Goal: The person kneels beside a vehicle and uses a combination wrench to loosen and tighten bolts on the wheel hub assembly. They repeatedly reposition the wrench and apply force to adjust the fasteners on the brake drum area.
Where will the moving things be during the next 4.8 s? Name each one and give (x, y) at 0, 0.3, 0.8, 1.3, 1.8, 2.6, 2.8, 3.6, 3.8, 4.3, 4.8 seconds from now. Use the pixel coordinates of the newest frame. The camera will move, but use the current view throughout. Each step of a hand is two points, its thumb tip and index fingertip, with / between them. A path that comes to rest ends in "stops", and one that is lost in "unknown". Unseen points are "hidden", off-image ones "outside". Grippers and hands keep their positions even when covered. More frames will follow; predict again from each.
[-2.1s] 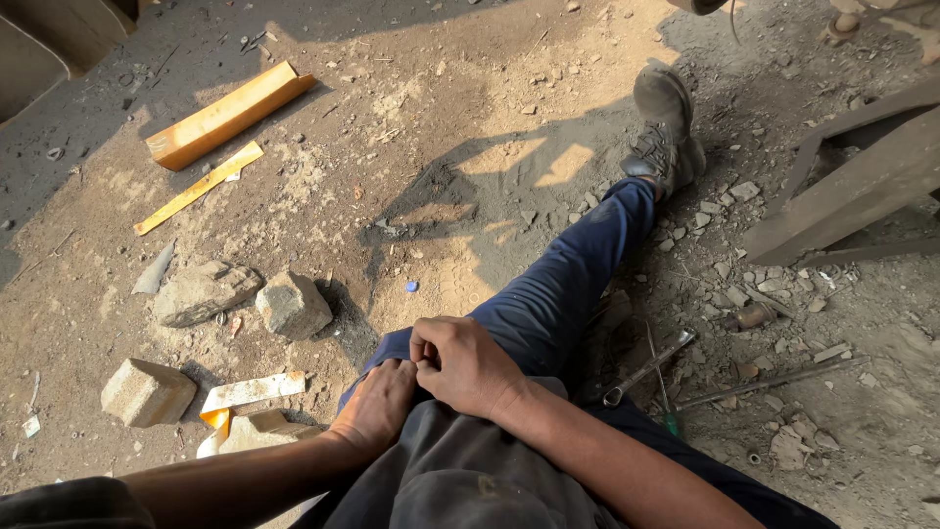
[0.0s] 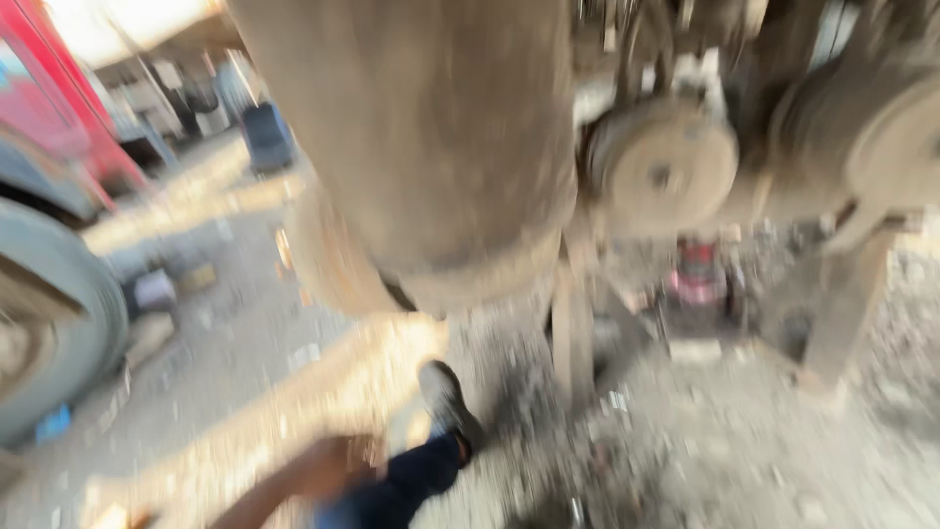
silver ring wrench: hidden (563, 516) outside (580, 449) (512, 420) (529, 406) (626, 341) (489, 414) (500, 411) (612, 297) (594, 325)
left hand: (395, 396)/(381, 374) (397, 342)/(374, 336) (420, 336)/(425, 327) (463, 299)/(465, 316) (457, 299)/(484, 305) (465, 294)/(482, 301) (452, 296)/(481, 286) (452, 293)/(471, 308) (457, 293)/(469, 310) (459, 298)/(481, 284) (455, 303)/(479, 295)
right hand: outside/(523, 514) outside outside (554, 463)/(545, 480) (439, 443)/(442, 449) (442, 431)/(444, 447) (591, 366)/(596, 370) (408, 434)/(407, 429) (411, 425)/(407, 424) (591, 313)/(600, 307) (539, 346)/(557, 341)

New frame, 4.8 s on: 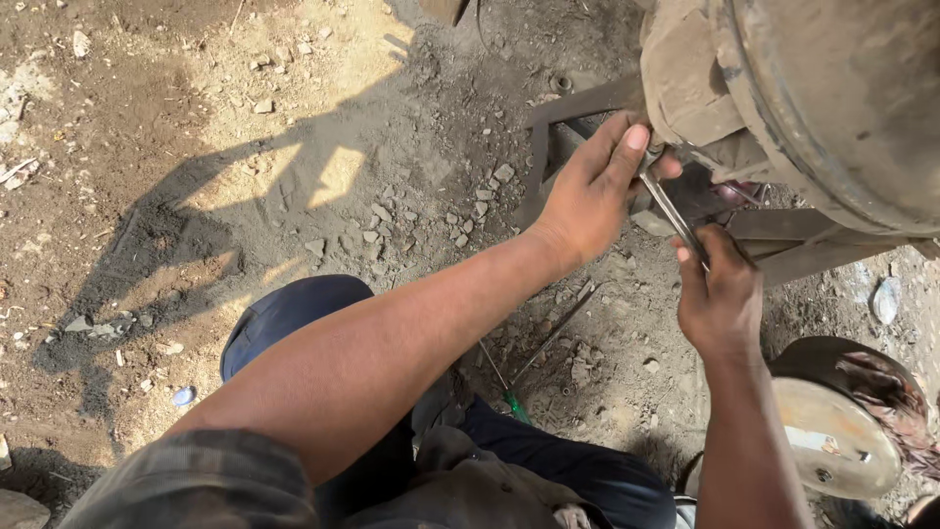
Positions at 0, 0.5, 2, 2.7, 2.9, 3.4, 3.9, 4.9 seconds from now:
silver ring wrench: (677, 220) (559, 276) (685, 209) (676, 209) (675, 199) (682, 231) (530, 258) (576, 275)
left hand: (635, 131)/(662, 133) (636, 111)/(674, 165) (657, 140)/(670, 101) (649, 141)/(662, 99) (658, 154)/(655, 99) (633, 182)/(634, 156) (643, 133)/(652, 146) (643, 152)/(657, 126)
right hand: (683, 259)/(685, 251) (558, 283)/(542, 268) (702, 199)/(697, 239) (693, 222)/(690, 271) (706, 211)/(700, 253) (694, 242)/(699, 272) (555, 241)/(547, 221) (582, 274)/(570, 260)

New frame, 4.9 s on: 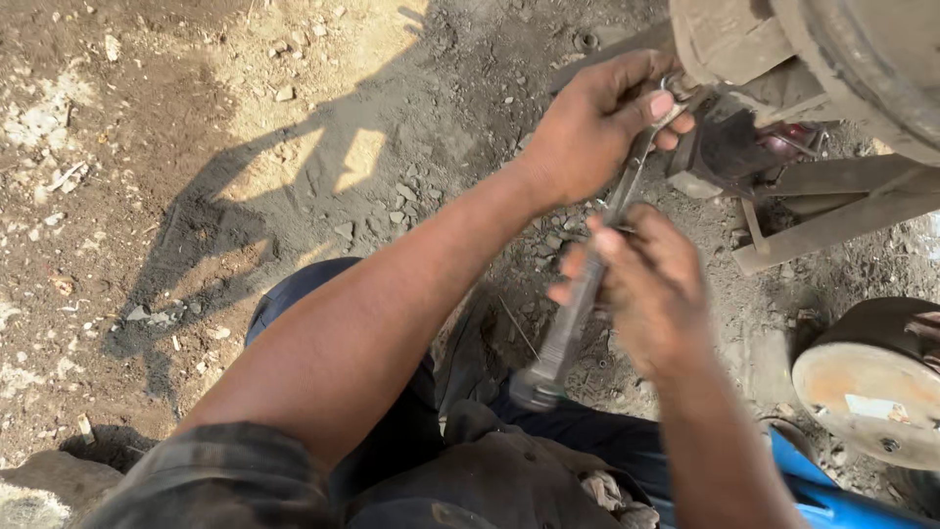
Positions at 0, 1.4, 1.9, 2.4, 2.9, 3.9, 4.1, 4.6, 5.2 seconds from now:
silver ring wrench: (602, 240) (686, 224) (657, 216) (609, 248) (705, 146) (531, 194) (546, 218) (722, 196) (630, 245)
left hand: (670, 101)/(686, 71) (691, 99)/(694, 56) (646, 81)/(647, 59) (661, 77)/(681, 106) (673, 117)/(674, 57) (612, 97)/(622, 119) (627, 92)/(641, 112) (674, 107)/(687, 92) (657, 89)/(680, 98)
right hand: (608, 237)/(595, 224) (683, 237)/(650, 219) (677, 253)/(649, 260) (614, 268)/(586, 257) (733, 183)/(752, 155) (504, 232)/(475, 236) (558, 235)/(516, 232) (723, 220)/(695, 205) (641, 260)/(618, 250)

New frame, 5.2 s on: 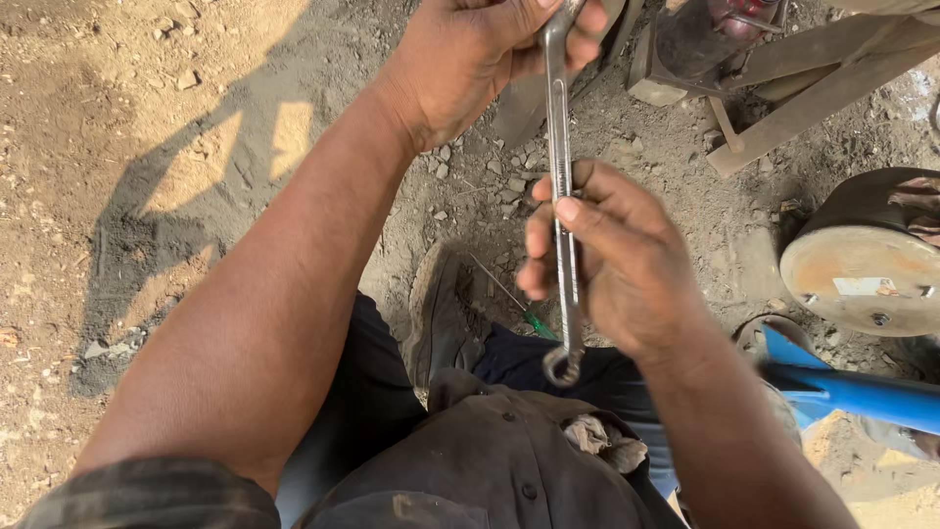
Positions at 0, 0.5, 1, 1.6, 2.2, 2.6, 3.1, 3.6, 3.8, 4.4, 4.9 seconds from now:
silver ring wrench: (561, 188) (646, 44) (533, 190) (640, 101) (585, 153) (653, 100) (531, 185) (657, 84) (624, 137) (668, 117) (588, 162)
left hand: outside (582, 22)/outside outside (573, 35)/outside outside (570, 10)/outside outside (580, 26)/outside outside outside outside
right hand: (576, 203)/(551, 196) (680, 29)/(682, 54) (549, 213)/(515, 204) (690, 112)/(677, 137) (596, 203)/(569, 204) (687, 109)/(677, 131) (538, 235)/(509, 236) (712, 62)/(710, 106) (663, 176)/(649, 196) (663, 166)/(665, 165) (614, 228)/(594, 226)

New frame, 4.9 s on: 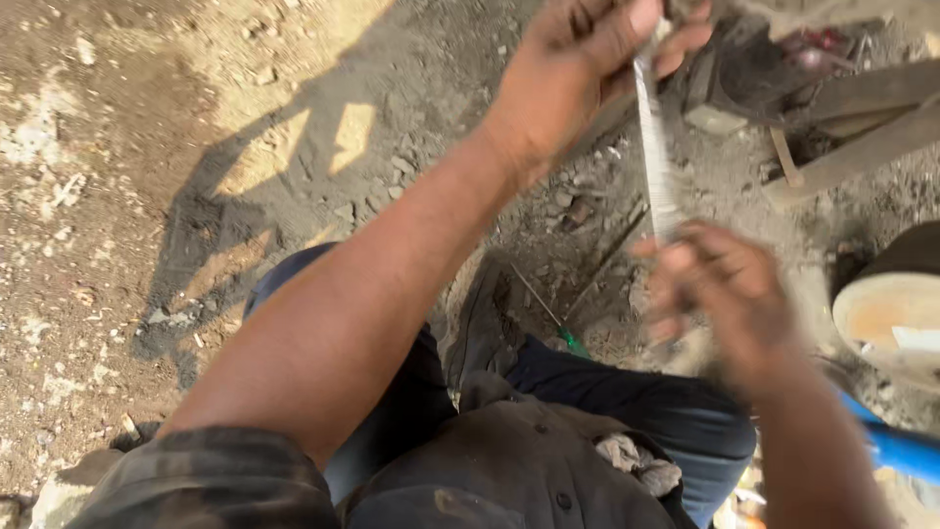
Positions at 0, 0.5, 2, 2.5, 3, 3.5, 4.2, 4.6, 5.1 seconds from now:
silver ring wrench: (660, 184) (721, 166) (749, 115) (571, 209) (659, 193) (705, 155) (780, 134) (734, 159) (604, 197)
left hand: (642, 15)/(671, 2) (666, 17)/(685, 14) (667, 42)/(645, 40) (655, 8)/(692, 19) (661, 0)/(684, 1) (649, 27)/outside (669, 23)/outside (652, 39)/(661, 6) outside
right hand: (676, 251)/(654, 247) (720, 218)/(703, 207) (831, 114)/(803, 156) (558, 269)/(535, 236) (657, 261)/(625, 234) (755, 176)/(730, 210) (781, 168)/(770, 174) (766, 173)/(755, 200) (598, 264)/(572, 242)

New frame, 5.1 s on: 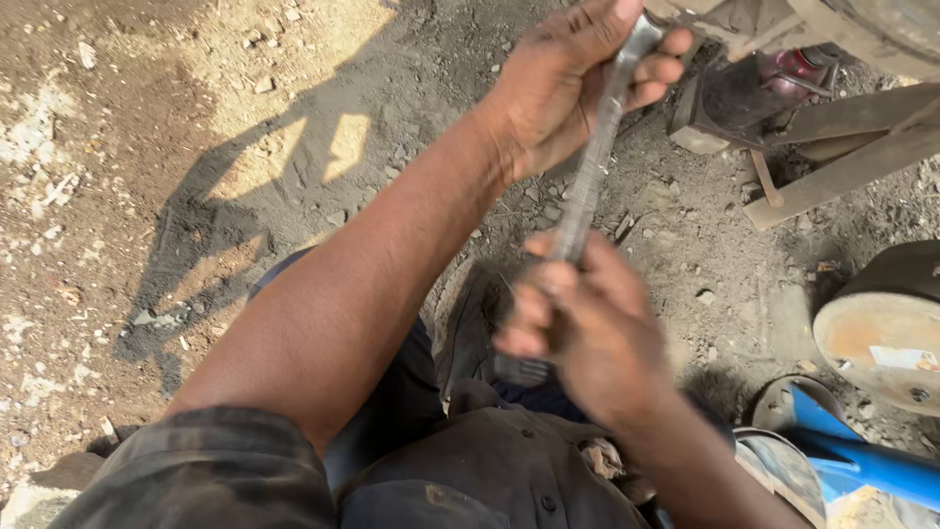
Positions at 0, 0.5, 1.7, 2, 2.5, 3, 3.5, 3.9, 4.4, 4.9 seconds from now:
silver ring wrench: (583, 201) (730, 123) (726, 147) (597, 215) (712, 185) (726, 148) (534, 203) (507, 182) (698, 190) (693, 197)
left hand: (625, 2)/(669, 6) (652, 45)/(635, 33) (652, 71)/(644, 30) (620, 14)/(660, 7) (639, 34)/outside (649, 53)/(647, 21) (603, 16)/(644, 33) (617, 8)/(654, 16) (667, 2)/outside outside
right hand: (578, 264)/(553, 244) (830, 97)/(785, 140) (741, 166)/(755, 172) (592, 303)/(572, 288) (699, 220)/(706, 231) (732, 175)/(747, 180) (516, 299)/(486, 255) (496, 269)/(479, 243) (729, 273)/(694, 225) (688, 282)/(678, 245)

